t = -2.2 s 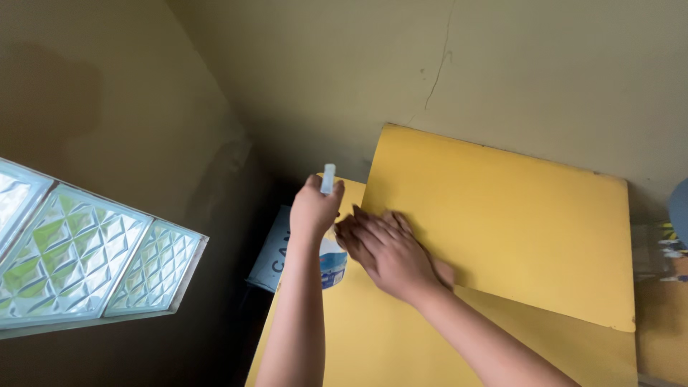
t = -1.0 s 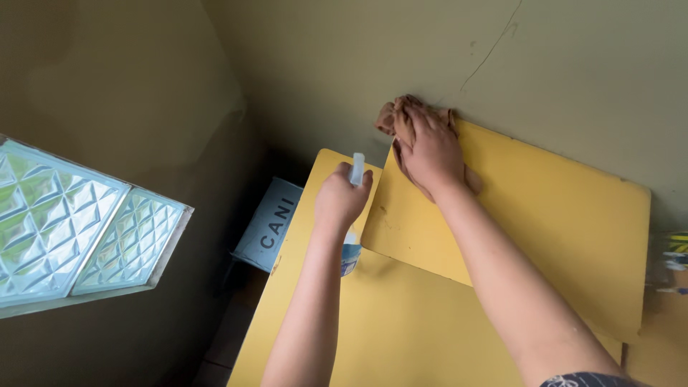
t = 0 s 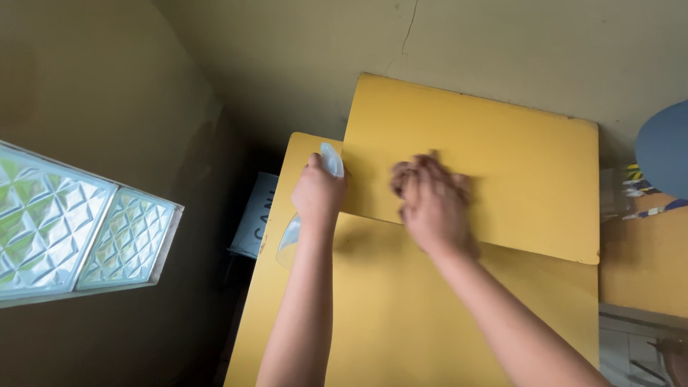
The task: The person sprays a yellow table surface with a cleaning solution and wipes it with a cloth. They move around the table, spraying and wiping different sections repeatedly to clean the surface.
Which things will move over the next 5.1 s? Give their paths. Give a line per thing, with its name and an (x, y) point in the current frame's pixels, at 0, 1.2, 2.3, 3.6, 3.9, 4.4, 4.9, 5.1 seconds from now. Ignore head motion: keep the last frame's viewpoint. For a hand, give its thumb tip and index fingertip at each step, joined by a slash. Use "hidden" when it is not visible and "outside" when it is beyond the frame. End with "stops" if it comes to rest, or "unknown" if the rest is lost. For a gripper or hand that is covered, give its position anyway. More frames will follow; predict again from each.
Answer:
clear spray bottle with blue label: (295, 228) (298, 215) (450, 259) (391, 274) (376, 280) (309, 279) (300, 263) (331, 254)
brown cloth: (430, 193) (553, 160) (548, 142) (489, 215) (569, 229) (378, 190) (463, 195) (557, 229)
left hand: (340, 167)/(319, 163) (347, 160)/(333, 143) (442, 196)/(441, 203) (386, 206)/(379, 207) (370, 212)/(364, 212) (296, 213)/(294, 218) (288, 192)/(287, 192) (333, 186)/(327, 192)
right hand: (416, 200)/(419, 168) (537, 145)/(559, 126) (540, 133)/(556, 107) (467, 221)/(474, 195) (549, 217)/(583, 195) (358, 192)/(374, 160) (469, 174)/(489, 148) (562, 201)/(604, 180)

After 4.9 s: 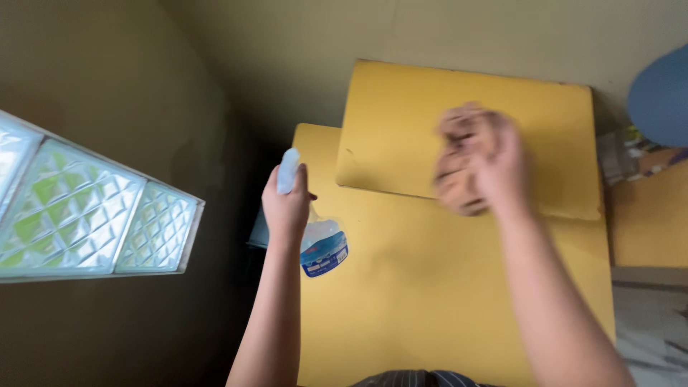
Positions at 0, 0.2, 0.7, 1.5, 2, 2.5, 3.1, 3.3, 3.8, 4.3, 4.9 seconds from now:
clear spray bottle with blue label: (317, 230) (346, 223) (350, 223) (334, 240) (386, 261) (339, 281) (346, 234) (342, 220) (340, 227) (305, 217) (301, 215)
brown cloth: (467, 159) (561, 188) (457, 175) (458, 200) (535, 191) (365, 182) (562, 186) (533, 161) (411, 181) (515, 139) (530, 177)
left hand: (303, 165)/(302, 166) (344, 159)/(339, 166) (341, 163)/(339, 170) (327, 176)/(324, 181) (388, 196)/(381, 197) (329, 222)/(323, 226) (340, 167)/(329, 176) (339, 162)/(324, 168) (332, 161)/(318, 170) (333, 153)/(315, 162) (331, 149)/(314, 161)
right hand: (471, 138)/(489, 113) (565, 161)/(606, 137) (436, 177)/(453, 147) (459, 189)/(463, 160) (504, 186)/(531, 155) (357, 191)/(341, 161) (544, 175)/(570, 143) (511, 144)/(527, 115) (397, 177)/(380, 153) (512, 127)/(497, 113) (521, 151)/(529, 126)

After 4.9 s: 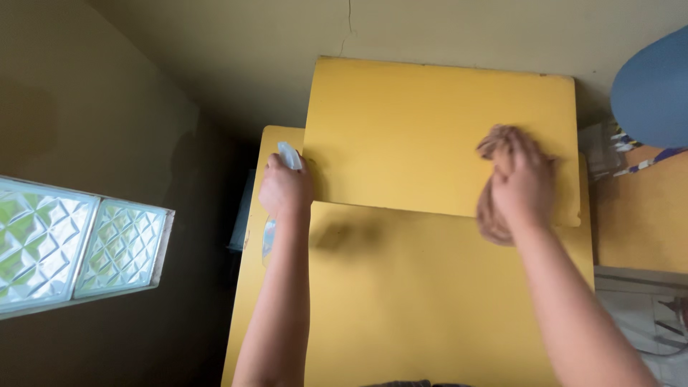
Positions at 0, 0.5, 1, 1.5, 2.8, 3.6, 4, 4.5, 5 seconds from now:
clear spray bottle with blue label: (270, 226) (273, 217) (270, 225) (271, 223) (264, 230) (289, 254) (309, 292) (309, 351) (280, 386)
brown cloth: (507, 183) (391, 106) (477, 140) (377, 104) (321, 156) (321, 188) (401, 251) (444, 261) (308, 330)
left hand: (300, 155)/(283, 167) (302, 153)/(285, 162) (301, 157)/(282, 163) (302, 159)/(283, 165) (296, 161)/(280, 168) (271, 184)/(258, 195) (299, 218)/(286, 226) (304, 281)/(298, 287) (267, 318)/(262, 317)
right hand: (498, 155)/(505, 128) (378, 96)/(379, 66) (477, 120)/(462, 111) (361, 84)/(372, 58) (304, 149)/(291, 125) (309, 186)/(286, 167) (399, 247)/(385, 230) (434, 247)/(461, 222) (294, 332)/(286, 307)

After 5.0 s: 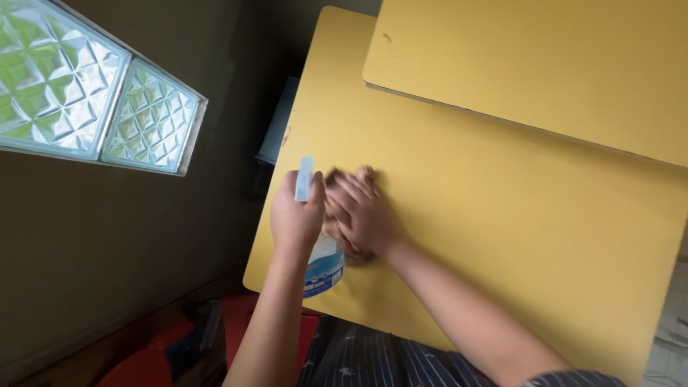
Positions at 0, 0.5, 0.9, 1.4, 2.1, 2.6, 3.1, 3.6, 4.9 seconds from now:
clear spray bottle with blue label: (323, 247) (395, 332) (370, 376) (296, 380) (275, 368) (288, 371) (401, 303) (435, 272) (298, 326)
brown cloth: (350, 211) (621, 282) (490, 227) (299, 324) (315, 278) (399, 290) (563, 268) (511, 166) (299, 253)
left hand: (319, 175)/(311, 180) (406, 256)/(391, 261) (361, 310)/(354, 312) (265, 329)/(262, 321) (247, 315)/(243, 312) (289, 297)/(278, 298) (420, 227)/(411, 231) (437, 192)/(434, 197) (278, 248)/(283, 241)
right hand: (336, 211)/(331, 183) (623, 278)/(653, 259) (469, 221)/(504, 195) (290, 335)/(277, 312) (305, 291)/(300, 260) (407, 291)/(392, 260) (546, 253)/(589, 243) (501, 148)/(509, 129) (299, 271)/(285, 253)

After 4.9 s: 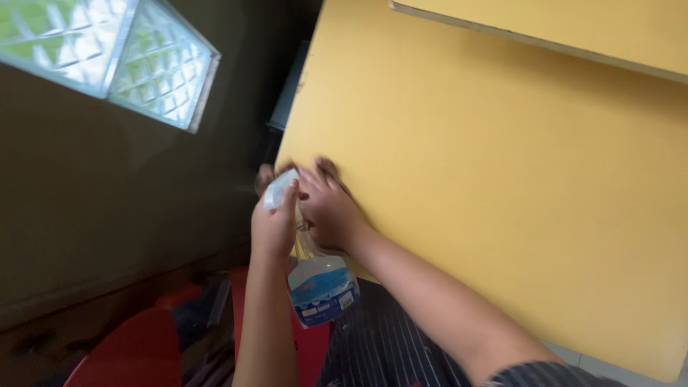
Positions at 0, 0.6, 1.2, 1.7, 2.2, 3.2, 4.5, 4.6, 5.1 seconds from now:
clear spray bottle with blue label: (313, 264) (353, 239) (366, 214) (386, 206) (418, 195) (475, 189) (480, 197) (473, 204) (379, 230)
brown cloth: (312, 196) (533, 120) (462, 87) (467, 185) (526, 133) (559, 162) (567, 115) (530, 120) (401, 192)
left hand: (291, 181)/(296, 179) (348, 159)/(348, 165) (353, 138)/(354, 150) (369, 131)/(367, 143) (406, 119)/(401, 132) (485, 103)/(470, 119) (490, 116)/(475, 131) (479, 125)/(465, 139) (369, 146)/(362, 156)
right hand: (312, 215)/(297, 196) (514, 112)/(534, 79) (454, 97)/(434, 71) (466, 202)/(438, 172) (507, 137)/(519, 99) (539, 155)/(556, 121) (545, 111)/(567, 84) (506, 117)/(523, 87) (391, 188)/(383, 160)

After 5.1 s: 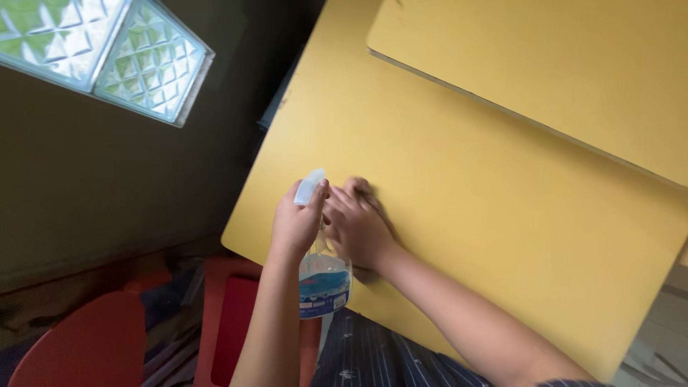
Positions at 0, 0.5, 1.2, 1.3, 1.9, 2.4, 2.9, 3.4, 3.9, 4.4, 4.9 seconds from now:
clear spray bottle with blue label: (321, 261) (261, 243) (226, 222) (226, 215) (251, 166) (235, 160) (213, 170) (239, 222) (420, 351) (525, 343) (575, 261)
brown cloth: (355, 224) (323, 194) (315, 136) (272, 171) (412, 114) (353, 10) (319, 134) (287, 216) (603, 349) (574, 282) outside
left hand: (324, 179)/(319, 185) (258, 165)/(262, 171) (218, 151)/(227, 162) (217, 144)/(224, 157) (255, 93)/(259, 108) (236, 92)/(244, 109) (214, 99)/(225, 113) (237, 141)/(248, 150) (455, 285)/(442, 279) (591, 281)/(559, 274) (629, 196)/(601, 200)
right hand: (345, 218)/(343, 189) (312, 197)/(308, 181) (303, 134)/(305, 118) (258, 174)/(260, 144) (418, 81)/(438, 80) (328, 5)/outside (326, 124)/(316, 102) (258, 202)/(258, 181) (623, 331)/(645, 330) (558, 271)/(565, 244) (685, 132)/outside

